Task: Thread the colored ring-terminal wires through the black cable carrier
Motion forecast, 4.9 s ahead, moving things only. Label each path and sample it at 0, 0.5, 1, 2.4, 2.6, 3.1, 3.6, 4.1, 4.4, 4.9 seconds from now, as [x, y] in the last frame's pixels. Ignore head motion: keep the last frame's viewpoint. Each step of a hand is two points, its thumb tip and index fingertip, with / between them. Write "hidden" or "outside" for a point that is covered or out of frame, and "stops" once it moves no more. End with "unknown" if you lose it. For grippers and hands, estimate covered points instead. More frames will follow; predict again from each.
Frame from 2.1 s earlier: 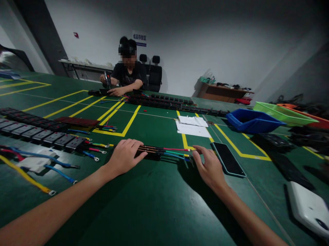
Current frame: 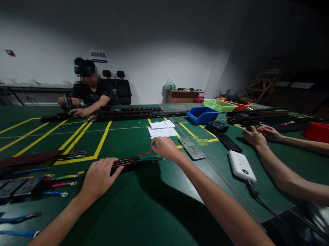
right hand: [154, 146]/[152, 147] [144, 152]/[150, 152] [145, 153]/[150, 153] [145, 152]/[153, 155] [145, 152]/[150, 153] [144, 153]/[151, 153] [145, 153]/[150, 153] [145, 155]/[150, 153] [145, 157]/[150, 156] [147, 161]/[150, 157]

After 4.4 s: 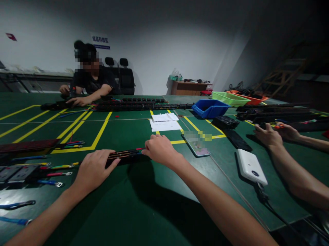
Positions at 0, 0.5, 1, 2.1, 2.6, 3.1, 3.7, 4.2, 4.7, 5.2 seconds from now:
right hand: [142, 151]/[149, 150] [145, 155]/[148, 150] [144, 149]/[150, 153] [148, 155]/[148, 154] [150, 153]/[147, 155] [150, 154]/[148, 155] [150, 155]/[148, 156] [150, 156]/[148, 158] [149, 157]/[147, 159] [149, 152]/[155, 159]

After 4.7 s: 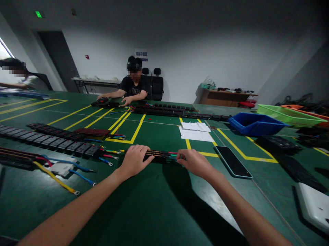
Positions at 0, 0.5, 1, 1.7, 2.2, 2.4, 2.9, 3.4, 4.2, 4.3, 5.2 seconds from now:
right hand: [180, 160]/[178, 161] [184, 154]/[186, 163] [186, 151]/[186, 158] [190, 150]/[186, 161] [193, 159]/[194, 165] [196, 158]/[196, 160] [196, 158]/[193, 159] [196, 161]/[191, 161] [193, 162]/[192, 155] [195, 160]/[194, 153] [191, 165]/[191, 155]

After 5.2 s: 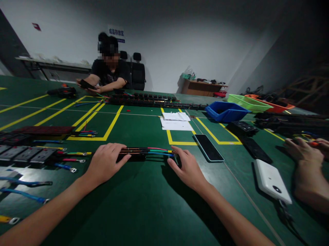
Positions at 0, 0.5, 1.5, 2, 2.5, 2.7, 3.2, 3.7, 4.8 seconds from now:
right hand: [170, 159]/[170, 148] [169, 160]/[169, 148] [171, 158]/[169, 152] [167, 162]/[165, 158] [166, 163]/[166, 146] [165, 165]/[164, 149] [168, 159]/[167, 156] [175, 152]/[175, 148] [175, 158]/[174, 143]

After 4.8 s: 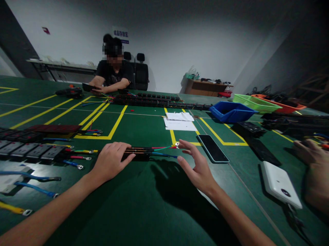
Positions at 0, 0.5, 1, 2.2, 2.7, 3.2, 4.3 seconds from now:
right hand: [179, 157]/[178, 142] [181, 151]/[183, 141] [183, 152]/[182, 146] [184, 149]/[183, 144] [186, 148]/[184, 143] [187, 152]/[182, 139] [183, 149]/[179, 148]

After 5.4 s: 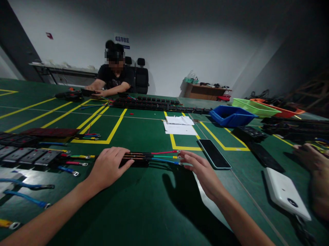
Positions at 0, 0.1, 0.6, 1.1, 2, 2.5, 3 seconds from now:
right hand: [185, 153]/[179, 152] [185, 155]/[179, 149] [185, 154]/[181, 153] [186, 155]/[185, 150] [186, 156]/[184, 153] [186, 156]/[185, 151] [188, 155]/[184, 146]

